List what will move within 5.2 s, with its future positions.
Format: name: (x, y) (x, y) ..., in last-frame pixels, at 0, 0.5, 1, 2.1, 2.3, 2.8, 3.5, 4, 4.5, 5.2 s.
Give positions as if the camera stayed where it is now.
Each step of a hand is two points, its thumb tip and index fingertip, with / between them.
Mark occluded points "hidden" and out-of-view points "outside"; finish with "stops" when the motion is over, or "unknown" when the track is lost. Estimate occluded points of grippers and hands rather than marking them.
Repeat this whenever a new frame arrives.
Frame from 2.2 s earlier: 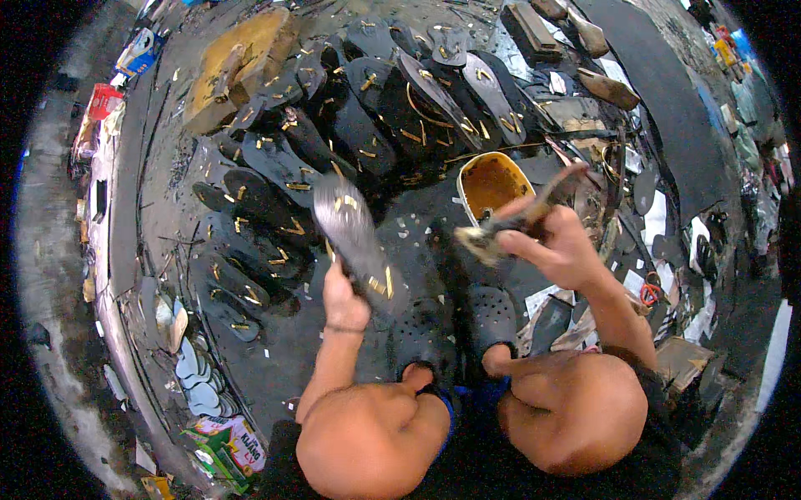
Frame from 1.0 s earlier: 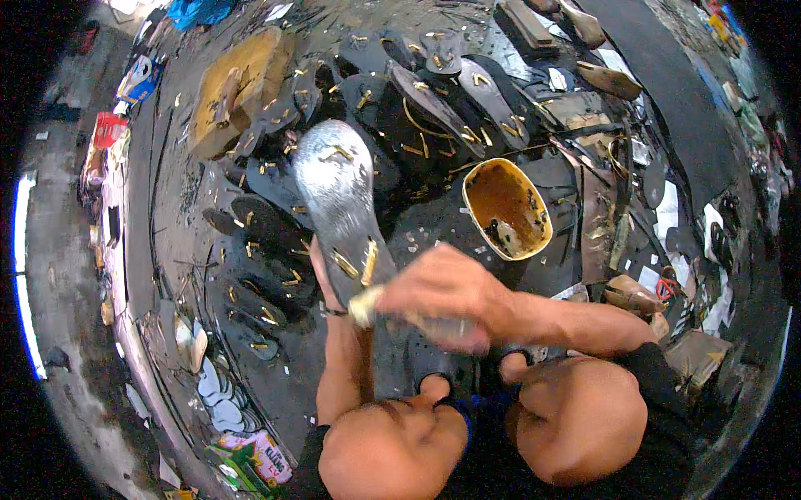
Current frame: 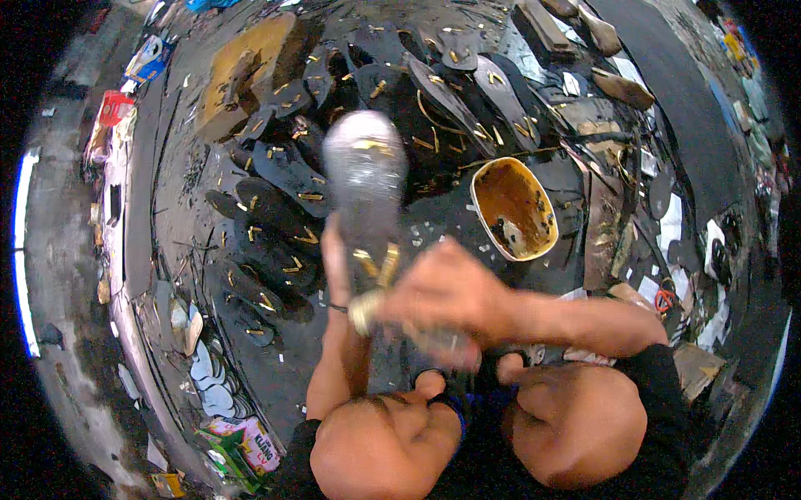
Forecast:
wooden-handled glue brush: (411, 329) (473, 269) (532, 216) (570, 286) (547, 248) (469, 142) (486, 208) (445, 284) (566, 244) (447, 318)
dark flip-flop with gold straps: (367, 200) (327, 140) (362, 139) stops
dark flip-flop with gold straps: hidden hidden hidden (411, 293) (414, 267) (414, 260) (412, 260) (385, 255) (399, 306) (380, 202)
left hand: (332, 211)/(363, 196) (329, 172)/(328, 160) (336, 365)/(319, 366) (441, 295)/(428, 266) (418, 253)/(419, 231) (371, 229)/(393, 215) (348, 246)/(371, 224) (341, 299)/(360, 283) (373, 307)/(394, 297) (338, 203)/(370, 188)
right hand: (423, 313)/(390, 301) (470, 279)/(469, 262) (508, 227)/(512, 211) (562, 288)/(566, 279) (527, 267)/(528, 249) (450, 164)/(448, 149) (461, 211)/(460, 194) (445, 294)/(442, 279) (564, 266)/(571, 253) (440, 315)/(419, 292)

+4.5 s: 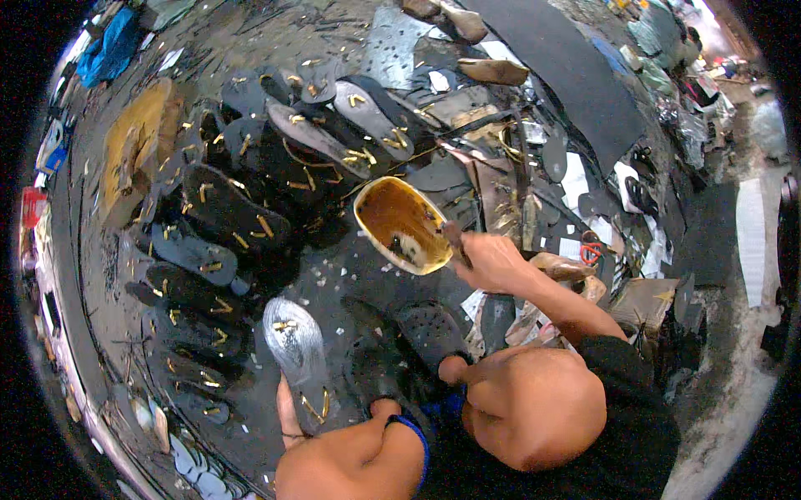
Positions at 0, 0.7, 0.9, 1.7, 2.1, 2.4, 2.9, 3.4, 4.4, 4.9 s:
wooden-handled glue brush: (454, 242) (344, 358) (337, 295) (367, 397) (343, 363) (344, 371) (428, 237) (481, 202) (461, 212) (305, 218)
dark flip-flop with gold straps: (299, 360) (244, 272) (239, 268) (255, 260) (246, 268) (237, 290) (233, 339) (177, 240) stops
dark flip-flop with gold straps: hidden hidden hidden hidden hidden hidden (292, 450) (293, 415) (302, 324) (325, 321)
left hand: (291, 363)/(308, 347) (225, 276)/(249, 252) (242, 268)/(257, 251) (241, 274)/(264, 256) (233, 274)/(251, 253) (230, 298)/(243, 276) (248, 345)/(244, 332) (305, 408)/(256, 401) (334, 303)/(303, 283) (269, 277)/(298, 255)
right hand: (459, 263)/(463, 249) (339, 356)/(307, 344) (325, 340)/(313, 322) (337, 365)/(305, 360) (352, 366)/(309, 355) (350, 371)/(314, 365) (408, 264)/(411, 250) (450, 221)/(451, 209) (449, 231)/(442, 215) (312, 249)/(303, 229)

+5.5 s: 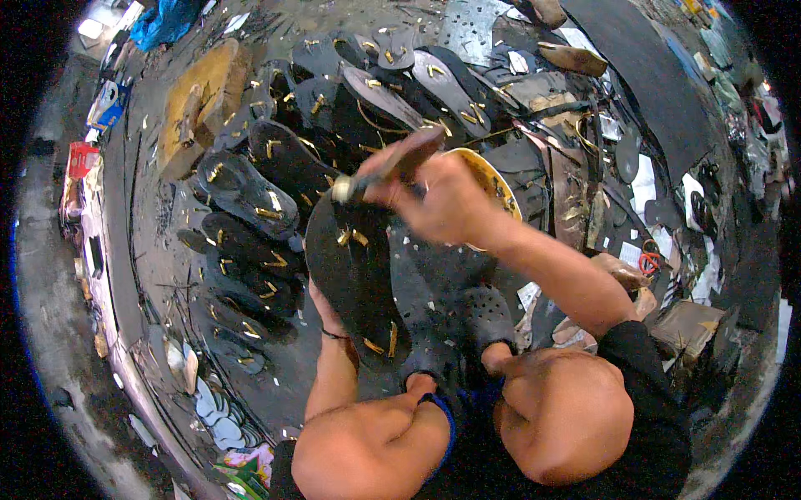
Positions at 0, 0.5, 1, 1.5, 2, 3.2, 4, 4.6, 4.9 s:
wooden-handled glue brush: (388, 167) (493, 168) (437, 212) (412, 238) (372, 346) (502, 228) (518, 209) (529, 197) (550, 201)
dark flip-flop with gold straps: (354, 275) (364, 325) (347, 247) (318, 219) (346, 217) (306, 51) hidden hidden hidden
dark flip-flop with gold straps: hidden hidden hidden hidden hidden hidden (334, 447) (333, 353) (350, 325)
dark flip-flop with gold straps: hidden hidden hidden hidden hidden hidden (319, 434) (298, 369) (314, 321)
left hand: (309, 257)/(336, 227) (328, 314)/(354, 298) (321, 259)/(350, 245) (301, 235)/(319, 215) (327, 235)/(354, 218) (280, 73)/(299, 58) (339, 435)/(348, 454) (342, 389)/(324, 385) (347, 353)/(316, 354)
right hand: (385, 197)/(381, 183) (487, 176)/(492, 165) (416, 249)/(409, 235) (384, 275)/(364, 252) (380, 334)/(345, 325) (479, 242)/(481, 230) (485, 234)/(488, 216) (498, 220)/(504, 203) (521, 213)/(521, 200)

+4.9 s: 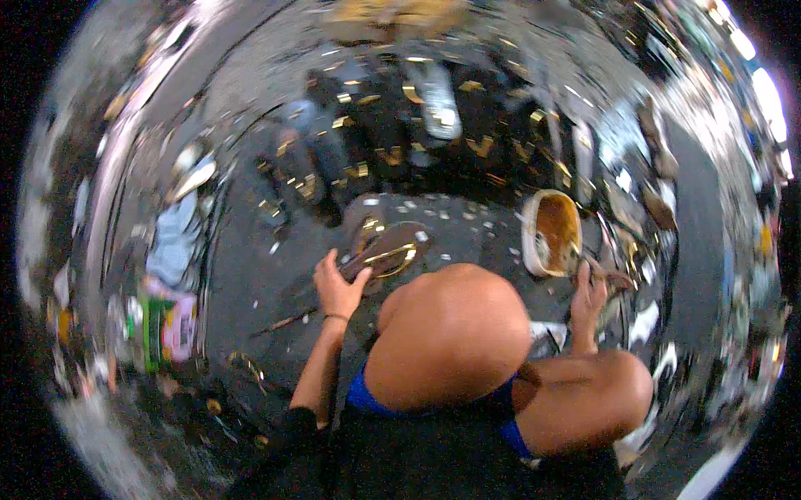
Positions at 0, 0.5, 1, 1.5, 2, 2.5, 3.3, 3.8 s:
wooden-handled glue brush: (598, 269) (575, 225) (589, 268) (512, 221) (544, 162) (519, 230) (599, 270) (535, 175)
dark flip-flop with gold straps: (386, 252) (432, 234) (444, 235) (471, 225) (473, 241) (454, 206) (441, 224) (502, 164)
left hand: (363, 272)/(335, 254) (412, 259)/(402, 250) (470, 249)/(466, 217) (462, 187)/(477, 187) (457, 194)/(479, 196) (435, 168)/(470, 173) (420, 199)/(447, 219) (479, 128)/(510, 148)
right hand: (577, 263)/(579, 256) (554, 235)/(567, 242) (576, 271)/(574, 268) (517, 211)/(517, 194) (539, 188)/(545, 178) (510, 242)/(512, 226) (595, 272)/(587, 266) (519, 198)/(526, 171)

